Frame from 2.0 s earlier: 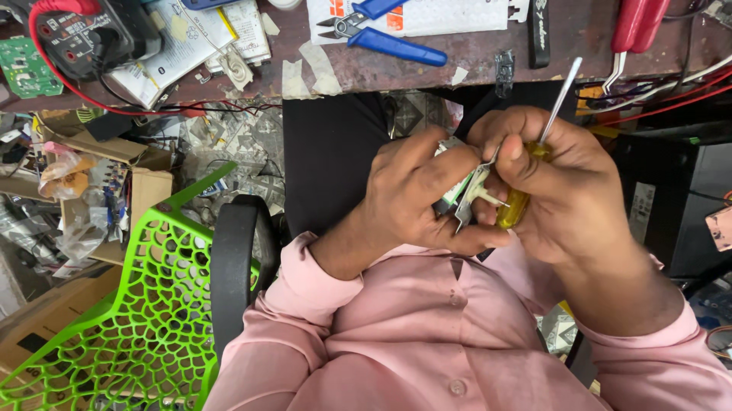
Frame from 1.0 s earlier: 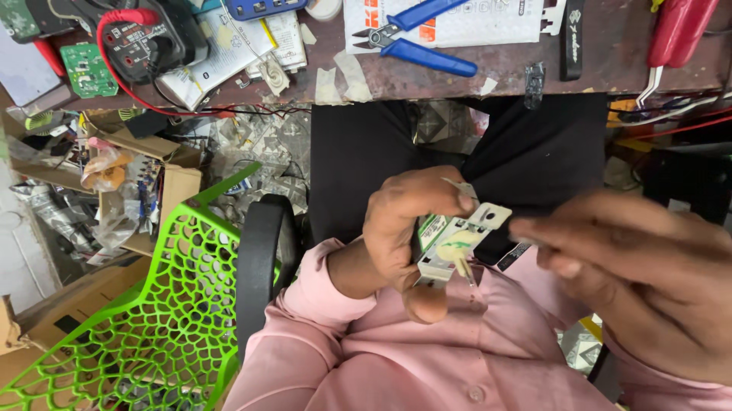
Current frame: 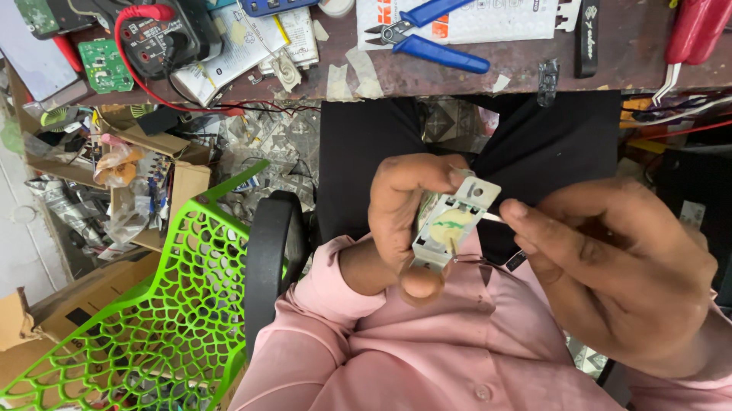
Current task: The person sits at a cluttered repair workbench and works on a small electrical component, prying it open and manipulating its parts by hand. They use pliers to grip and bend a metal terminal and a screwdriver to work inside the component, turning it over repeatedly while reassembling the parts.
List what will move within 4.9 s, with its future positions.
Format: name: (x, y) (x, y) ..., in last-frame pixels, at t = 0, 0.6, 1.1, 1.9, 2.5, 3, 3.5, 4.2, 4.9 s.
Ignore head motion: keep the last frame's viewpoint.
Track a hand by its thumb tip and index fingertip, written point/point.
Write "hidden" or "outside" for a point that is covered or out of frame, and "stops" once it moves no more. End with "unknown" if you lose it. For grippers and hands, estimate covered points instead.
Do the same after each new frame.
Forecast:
metal timer switch with green label: (451, 223) (451, 229) (461, 237) (485, 247) (526, 237) (536, 194) (543, 175) (558, 197) (535, 187)
yellow-handled screwdriver: (501, 219) (521, 225) (511, 231) (571, 203) (607, 185) (559, 135) (564, 122) (595, 122) (580, 122)
left hand: (419, 301)/(445, 176) (454, 313)/(449, 192) (485, 289)/(452, 200) (508, 301)/(490, 208) (552, 304)/(542, 190) (587, 256)/(521, 160) (619, 239)/(532, 141) (602, 263)/(556, 149) (558, 250)/(537, 146)
right hand: (523, 230)/(514, 207) (528, 239)/(507, 200) (536, 241)/(519, 209) (519, 233)/(519, 205) (582, 206)/(565, 207) (574, 133)/(551, 156) (583, 107)/(562, 143) (616, 126)/(585, 155) (595, 120)/(551, 145)

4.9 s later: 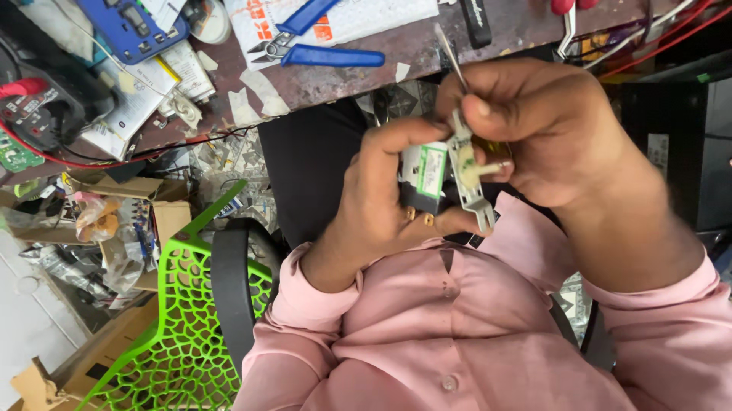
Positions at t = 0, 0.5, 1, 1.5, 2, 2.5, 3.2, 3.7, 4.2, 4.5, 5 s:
metal timer switch with green label: (441, 174) (442, 146) (448, 143) (453, 138) (448, 140) (442, 141) (438, 149) (415, 125) (395, 122) (396, 131) (401, 122)
yellow-handled screwdriver: (470, 98) (462, 76) (461, 73) (467, 66) (497, 64) (495, 71) (502, 97) (507, 91) (443, 135) (446, 149) hidden
left hand: (478, 232)/(429, 135) (484, 202)/(432, 124) (493, 194)/(435, 120) (506, 186)/(438, 107) (495, 171)/(426, 102) (483, 176)/(417, 107) (465, 172)/(419, 108) (440, 143)/(381, 90) (425, 136)/(347, 95) (432, 147)/(352, 115) (432, 143)/(369, 120)
right hand: (479, 95)/(453, 126) (469, 74)/(440, 102) (468, 68)/(437, 92) (472, 61)/(454, 91) (480, 84)/(471, 96) (474, 92)/(470, 92) (461, 116)/(472, 105) (448, 108)/(475, 73) (413, 132)/(436, 108) (419, 134)/(441, 120) (437, 129)/(453, 123)

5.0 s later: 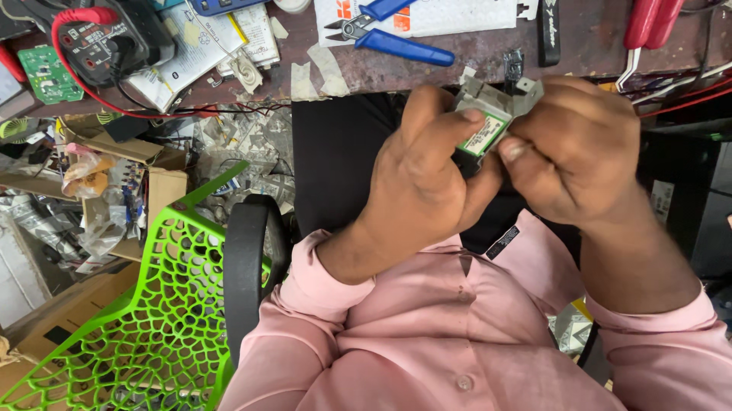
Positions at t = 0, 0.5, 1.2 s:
metal timer switch with green label: (485, 121) (477, 110) (444, 127)
left hand: (499, 148)/(469, 111) (479, 137)/(460, 86) (436, 167)/(437, 85)
right hand: (501, 136)/(517, 133) (505, 123)/(499, 138) (448, 153)/(461, 142)

